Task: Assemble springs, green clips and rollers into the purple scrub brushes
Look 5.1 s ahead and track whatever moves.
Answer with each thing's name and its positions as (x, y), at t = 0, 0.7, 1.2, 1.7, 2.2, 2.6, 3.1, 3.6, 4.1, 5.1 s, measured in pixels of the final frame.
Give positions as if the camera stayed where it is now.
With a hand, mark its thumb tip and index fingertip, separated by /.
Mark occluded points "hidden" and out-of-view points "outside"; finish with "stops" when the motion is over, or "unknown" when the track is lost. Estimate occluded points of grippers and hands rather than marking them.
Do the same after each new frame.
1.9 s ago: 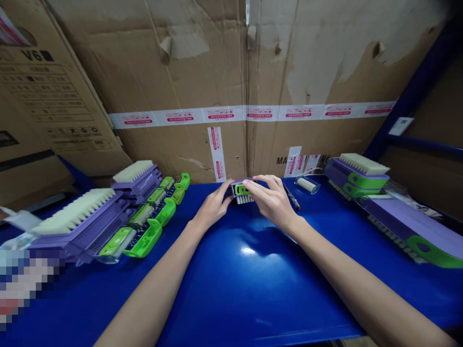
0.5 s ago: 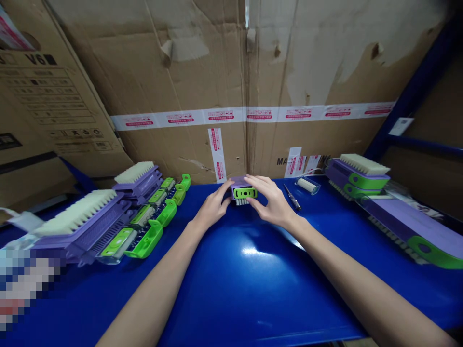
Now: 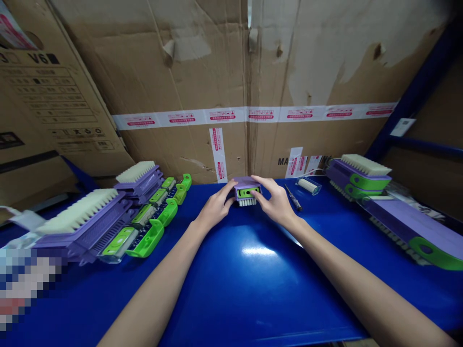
purple scrub brush with green end: (245, 188) (240, 186) (239, 181) (235, 182) (240, 184) stops
green clip: (248, 193) (252, 191) (255, 206) (241, 192) (242, 194) (242, 194) (240, 195) (240, 193) (239, 192) (241, 187)
right hand: (254, 191)/(250, 176) (261, 184)/(260, 185) (260, 188)/(256, 190) (248, 204)/(244, 185) (251, 198)/(239, 190) (253, 197)/(241, 196) (248, 199)/(238, 199) (248, 197)/(239, 196) (248, 194)/(242, 197) (255, 195)/(249, 186)

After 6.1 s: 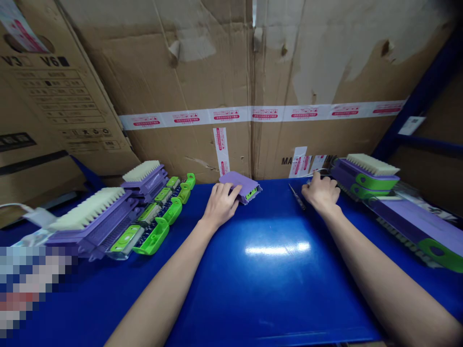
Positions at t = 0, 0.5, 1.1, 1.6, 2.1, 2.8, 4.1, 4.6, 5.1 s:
purple scrub brush with green end: (240, 185) (236, 187) (232, 188) (230, 189) (232, 195) (235, 195) stops
white roller: (309, 185) (308, 185) hidden hidden (266, 195) (265, 192) (259, 192) stops
clear plastic cover: (314, 186) (312, 185) (319, 176) (316, 184) (313, 193) stops
left hand: (236, 198)/(240, 186) (240, 200)/(241, 185) (241, 201)/(239, 191) (242, 202)/(240, 188) (245, 206)/(245, 193) (247, 208)/(251, 192) (245, 207)/(249, 192) (242, 202)/(252, 187) (244, 203)/(247, 184)
right hand: (307, 183)/(315, 178) (307, 176)/(309, 180) (308, 178)/(318, 174) (301, 175)/(308, 169) (265, 187)/(264, 183) (264, 186)/(266, 180) (257, 195)/(260, 174) (260, 186)/(251, 192) (259, 186)/(254, 189)

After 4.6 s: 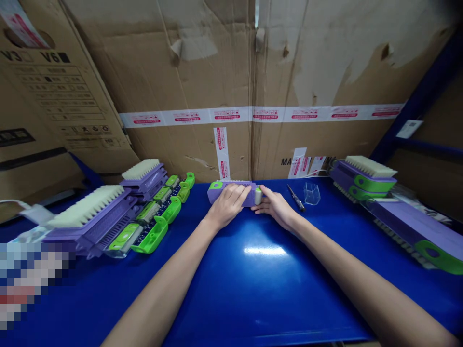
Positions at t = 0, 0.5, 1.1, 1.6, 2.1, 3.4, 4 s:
clear plastic cover: (312, 194) (312, 194) (312, 194) (312, 194) (312, 194) hidden (287, 180)
left hand: (241, 202)/(251, 187) (243, 203)/(247, 184) (243, 203)/(244, 184) (244, 203)/(242, 185) (245, 203)/(243, 186) (239, 202)/(240, 183) (240, 201)/(239, 182)
right hand: (260, 186)/(251, 192) (259, 187)/(253, 189) (258, 185)/(257, 187) (259, 185)/(258, 187) (259, 184)/(258, 188) (297, 174)/(298, 175) (284, 186)/(298, 162)

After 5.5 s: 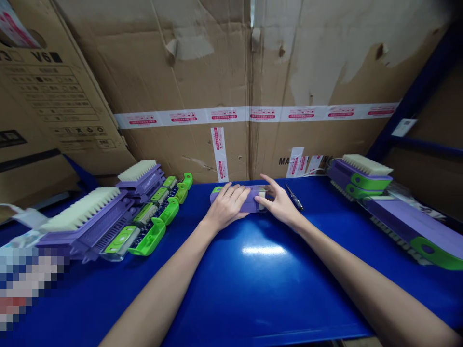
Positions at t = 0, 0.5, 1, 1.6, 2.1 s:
purple scrub brush with green end: (237, 199) (243, 192) (243, 191) (249, 195) (259, 187)
white roller: (262, 199) (264, 200) (265, 193) (272, 197) hidden
clear plastic cover: (262, 200) (264, 201) (266, 194) (273, 197) (280, 173)
left hand: (248, 212)/(250, 190) (243, 206)/(236, 184) (238, 201)/(235, 185) (248, 210)/(238, 185) (256, 215)/(247, 186)
right hand: (255, 197)/(259, 175) (261, 186)/(266, 180) (257, 202)/(262, 177) (276, 177)/(265, 192) (270, 176)/(284, 169)

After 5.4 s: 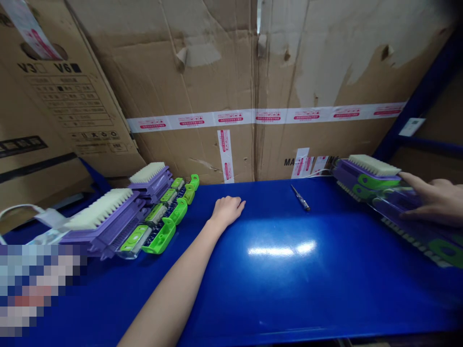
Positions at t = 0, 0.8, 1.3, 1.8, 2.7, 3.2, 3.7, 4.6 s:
small screwdriver: (301, 199) (301, 199) (301, 199) (301, 199) (303, 191) (324, 189) (335, 199) (335, 199)
left hand: (243, 202)/(237, 208) (242, 200)/(237, 206) (241, 199)/(236, 205) (239, 199)/(236, 199) (238, 199)/(235, 199) (238, 199)/(235, 199) (236, 200)/(231, 205) (237, 200)/(231, 206)

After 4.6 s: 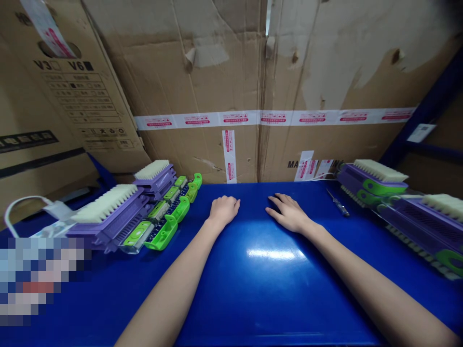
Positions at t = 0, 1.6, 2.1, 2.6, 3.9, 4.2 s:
purple scrub brush body: (155, 174) (160, 169) (160, 169) (160, 169) (257, 194) (256, 194)
left hand: (239, 200)/(233, 206) (169, 160)/(142, 155) unknown
right hand: (267, 208)/(269, 197) (267, 208)/(269, 197) (267, 208)/(269, 197) (267, 208)/(268, 197) (272, 197)/(279, 182) (271, 199)/(277, 183)

